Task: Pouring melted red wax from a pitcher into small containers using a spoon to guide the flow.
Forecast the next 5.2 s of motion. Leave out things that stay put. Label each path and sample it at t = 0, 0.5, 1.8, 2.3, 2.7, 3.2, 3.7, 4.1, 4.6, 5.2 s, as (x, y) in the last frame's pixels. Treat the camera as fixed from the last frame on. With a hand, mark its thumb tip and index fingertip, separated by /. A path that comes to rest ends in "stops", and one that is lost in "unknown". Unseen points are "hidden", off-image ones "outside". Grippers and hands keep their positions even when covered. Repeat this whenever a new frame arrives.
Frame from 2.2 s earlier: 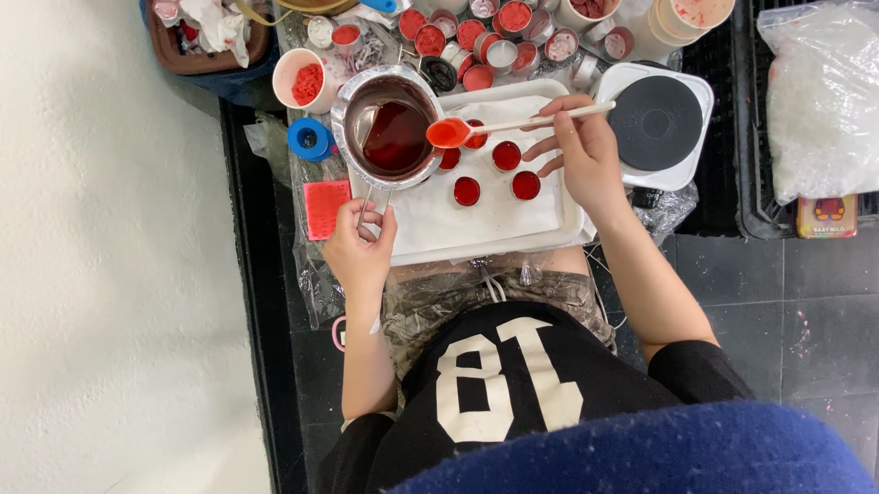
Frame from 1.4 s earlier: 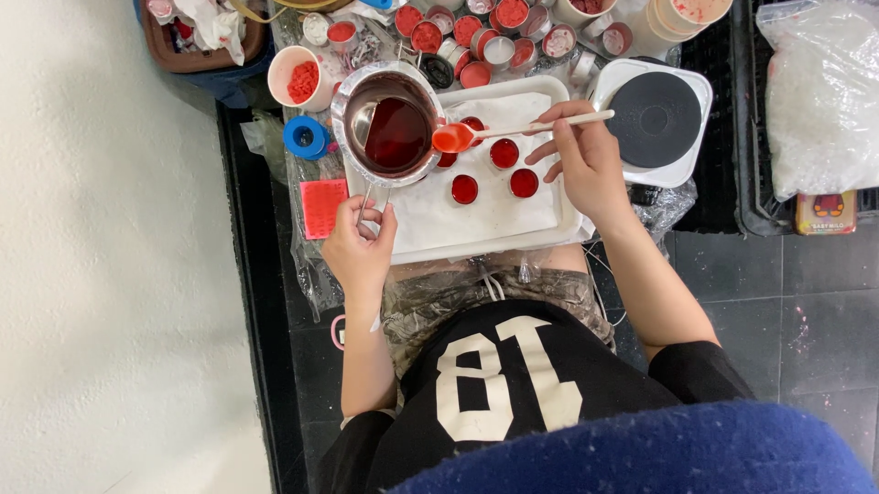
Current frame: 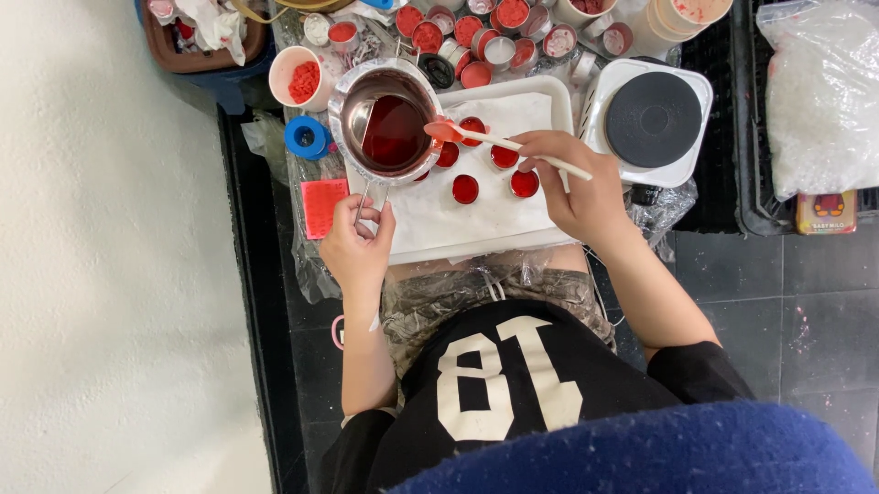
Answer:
steel melting pot with wire handle: (386, 121) (388, 122) (387, 122) (388, 123) (388, 121) (390, 123) (394, 122) (412, 112) (420, 101) (419, 100)
long white plastic spoon: (503, 143) (500, 142) (497, 165) (498, 168) (509, 161) (470, 146) (468, 139) (498, 126) (532, 126) (541, 128)
left hand: (389, 206)/(367, 203) (389, 206)/(366, 203) (388, 206)/(366, 203) (389, 206)/(367, 203) (389, 206)/(366, 201) (392, 207)/(369, 204) (394, 206)/(371, 201) (404, 196)/(383, 191) (410, 185)/(391, 180) (409, 183)/(390, 177)
right hand: (540, 157)/(527, 148) (532, 158)/(520, 149) (536, 194)/(519, 185) (533, 194)/(518, 187) (538, 186)/(526, 178) (499, 169)/(488, 159) (507, 133)/(498, 126) (554, 119)/(544, 112) (582, 122)/(572, 114) (587, 134)/(580, 123)

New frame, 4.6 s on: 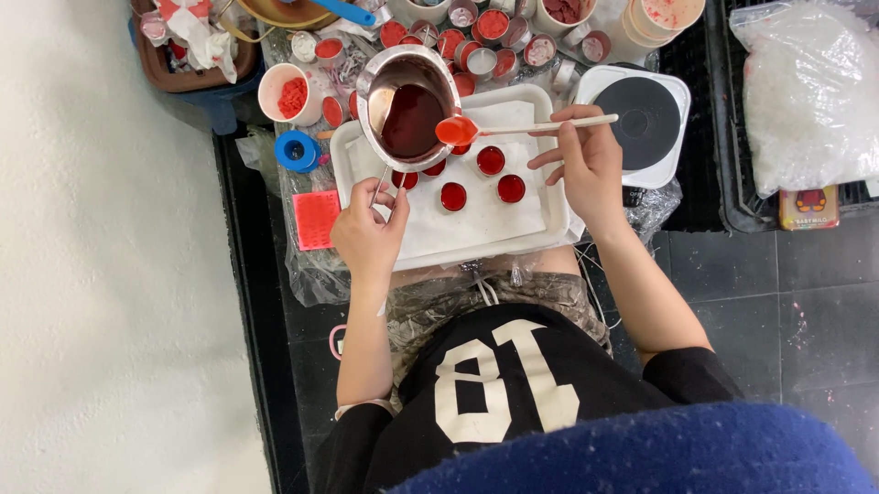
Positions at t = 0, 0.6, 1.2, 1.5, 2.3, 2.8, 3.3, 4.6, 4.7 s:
steel melting pot with wire handle: (408, 108) (407, 108) (406, 107) (407, 106) (406, 107) (389, 106) (390, 106) (353, 161) (356, 162)
long white plastic spoon: (519, 129) (528, 131) (520, 135) (516, 141) (524, 134) (527, 134) (526, 133) (441, 155) (438, 156)
left hand: (402, 191)/(382, 186) (401, 189)/(382, 184) (400, 189)/(381, 183) (400, 190)/(381, 184) (401, 190)/(381, 184) (393, 192)/(371, 189) (394, 192)/(372, 188) (366, 238)/(346, 237) (366, 239)/(346, 238)
right hand: (569, 124)/(559, 116) (573, 135)/(566, 125) (559, 150)/(554, 138) (552, 158)/(544, 147) (561, 149)/(558, 138) (573, 147)/(571, 137) (570, 150)/(568, 140) (479, 151)/(474, 142) (472, 157)/(470, 146)

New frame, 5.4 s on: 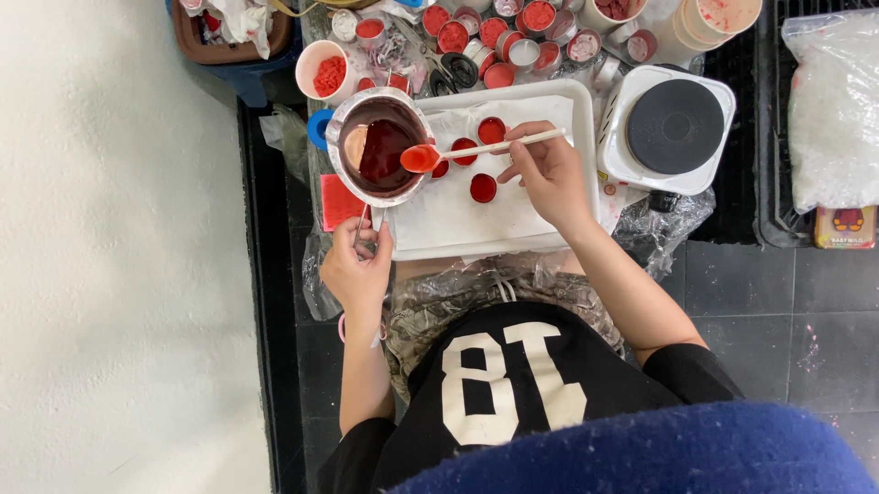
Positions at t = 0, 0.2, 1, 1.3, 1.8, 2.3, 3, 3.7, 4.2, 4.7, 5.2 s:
steel melting pot with wire handle: (380, 147) (384, 145) (373, 141) (373, 141) (370, 138) (373, 136) (399, 119) (407, 115) stops
long white plastic spoon: (477, 148) (476, 146) (499, 143) (499, 150) (496, 153) (478, 144) (490, 132) (526, 136) (529, 139) (525, 146) (518, 145)
left hand: (386, 224)/(366, 223) (388, 223)/(369, 222) (383, 220)/(363, 219) (381, 219)/(362, 218) (380, 218)/(359, 216) (382, 217)/(362, 214) (401, 201)/(379, 198) stops
right hand: (515, 146)/(511, 137) (512, 145)/(510, 135) (537, 140)/(538, 130) (531, 153)/(530, 142) (526, 164)/(522, 151) (512, 155)/(511, 142) (533, 132)/(530, 122) (566, 137)/(565, 127) (568, 144)/(567, 133) (555, 159)/(553, 146) (550, 162)/(549, 150)

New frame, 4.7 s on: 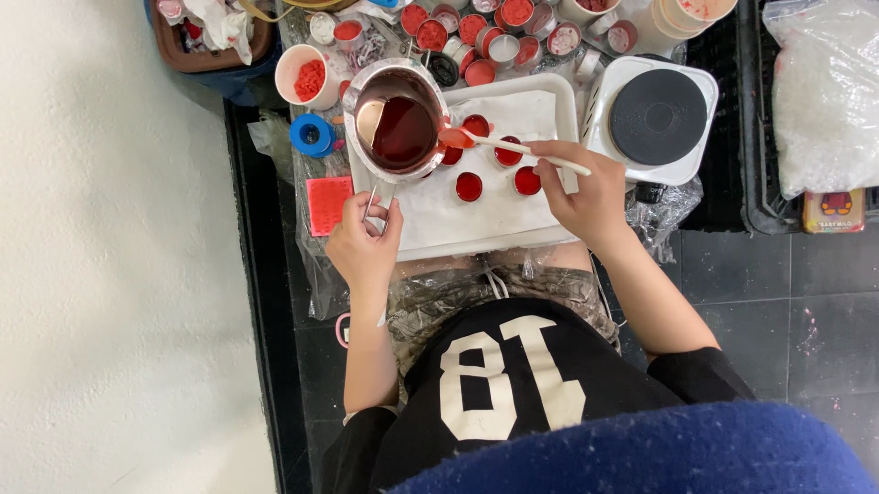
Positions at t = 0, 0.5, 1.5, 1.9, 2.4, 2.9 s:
steel melting pot with wire handle: (397, 121) (396, 119) (385, 120) (383, 116) (373, 117) (368, 149)
long white plastic spoon: (511, 145) (504, 145) (513, 151) (512, 150) (531, 146) (425, 156)
left hand: (395, 203)/(375, 199) (395, 204)/(374, 200) (390, 205)/(369, 201) (390, 201)/(371, 198) (382, 200)/(365, 198) (374, 229)/(358, 227)
right hand: (542, 157)/(539, 145) (536, 161)/(534, 149) (546, 163)/(540, 155) (546, 163)/(540, 155) (562, 157)/(559, 148) (463, 174)/(452, 148)

